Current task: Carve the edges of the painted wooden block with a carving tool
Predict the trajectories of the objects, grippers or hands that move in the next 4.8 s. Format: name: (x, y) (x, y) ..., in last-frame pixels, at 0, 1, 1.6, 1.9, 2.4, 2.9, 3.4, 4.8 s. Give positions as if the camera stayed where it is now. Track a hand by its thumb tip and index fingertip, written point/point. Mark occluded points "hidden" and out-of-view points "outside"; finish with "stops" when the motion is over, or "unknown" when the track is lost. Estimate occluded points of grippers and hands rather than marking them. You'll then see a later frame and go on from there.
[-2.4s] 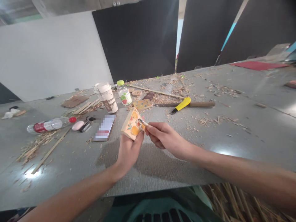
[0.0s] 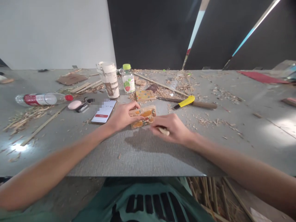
wooden-handled carving tool: (160, 129) (159, 140) (160, 140) (161, 142) stops
right hand: (152, 128)/(156, 133) (153, 135)/(154, 138) (152, 133)/(154, 138) (155, 137)/(156, 141) (155, 137)/(157, 141) (154, 137)/(157, 141) (154, 135)/(156, 140) (154, 136)/(157, 143)

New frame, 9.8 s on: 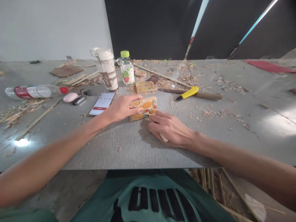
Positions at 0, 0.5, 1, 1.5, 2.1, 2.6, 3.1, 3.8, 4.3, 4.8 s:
fruit-painted wooden block: (144, 109) (144, 109) (144, 108) (145, 109) (143, 110) (141, 110) (140, 112) stops
wooden-handled carving tool: (162, 136) (164, 137) (164, 135) (165, 135) (165, 136) (166, 124) (166, 122) (167, 122) (172, 122) (178, 111)
left hand: (144, 110)/(144, 103) (144, 109)/(144, 102) (143, 109)/(144, 102) (144, 109)/(144, 102) (143, 109)/(142, 101) (140, 109)/(138, 100) (141, 111)/(135, 108) stops
right hand: (156, 129)/(157, 136) (155, 129)/(158, 136) (156, 127)/(159, 135) (156, 128)/(160, 136) (157, 129)/(160, 135) (161, 125)/(158, 124) (159, 124)/(155, 123) (155, 121)/(156, 123) (161, 120)/(162, 123) (169, 111)/(170, 115)

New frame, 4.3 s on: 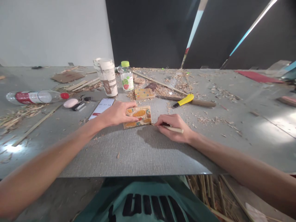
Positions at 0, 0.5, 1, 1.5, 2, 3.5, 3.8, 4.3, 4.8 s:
fruit-painted wooden block: (138, 117) (136, 117) (136, 118) (137, 118) (135, 118) (132, 121) (138, 125) (140, 126) (140, 126)
wooden-handled carving tool: (169, 128) (175, 117) (167, 117) (164, 118) (165, 120) (173, 113) (170, 119) (167, 125) (169, 124)
left hand: (141, 119)/(134, 114) (141, 120)/(135, 113) (140, 119)/(133, 115) (142, 120)/(134, 114) (140, 120)/(132, 114) (136, 121)/(130, 117) (142, 126)/(133, 121) (142, 128)/(136, 124) (143, 128)/(138, 125)
right hand: (159, 126)/(159, 129) (166, 117)/(167, 120) (157, 119)/(159, 125) (157, 120)/(158, 125) (156, 122)/(156, 126) (165, 115)/(167, 119) (161, 118)/(154, 120) (158, 124)/(154, 128) (159, 124)/(155, 128)

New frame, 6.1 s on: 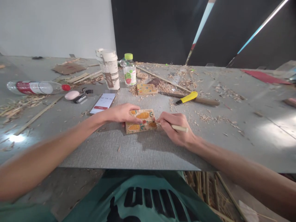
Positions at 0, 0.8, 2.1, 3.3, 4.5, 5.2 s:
fruit-painted wooden block: (141, 121) (141, 122) (141, 121) (145, 117) (145, 119) (145, 120)
wooden-handled carving tool: (173, 126) (174, 125) (172, 126) (167, 129) stops
left hand: (145, 122)/(137, 119) (145, 122)/(138, 119) (146, 123)/(135, 118) (144, 113)/(146, 109) (149, 113)/(150, 110) (149, 114)/(149, 111)
right hand: (160, 119)/(163, 128) (160, 116)/(164, 127) (160, 119)/(167, 129) (156, 124)/(153, 126) (155, 124)/(154, 127) (154, 123)/(158, 129)

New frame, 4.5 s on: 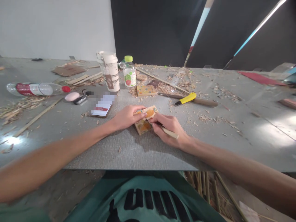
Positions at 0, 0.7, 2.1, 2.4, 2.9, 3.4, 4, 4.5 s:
wooden-handled carving tool: (166, 130) (167, 130) (167, 131) (168, 131) (172, 133) (169, 131) (171, 130) (185, 107)
right hand: (155, 125)/(154, 128) (154, 124)/(158, 130) (154, 124)/(161, 132) (155, 124)/(160, 132) (155, 125)/(164, 133) (156, 125)/(163, 132) (155, 124)/(161, 132) (172, 103)/(170, 106)

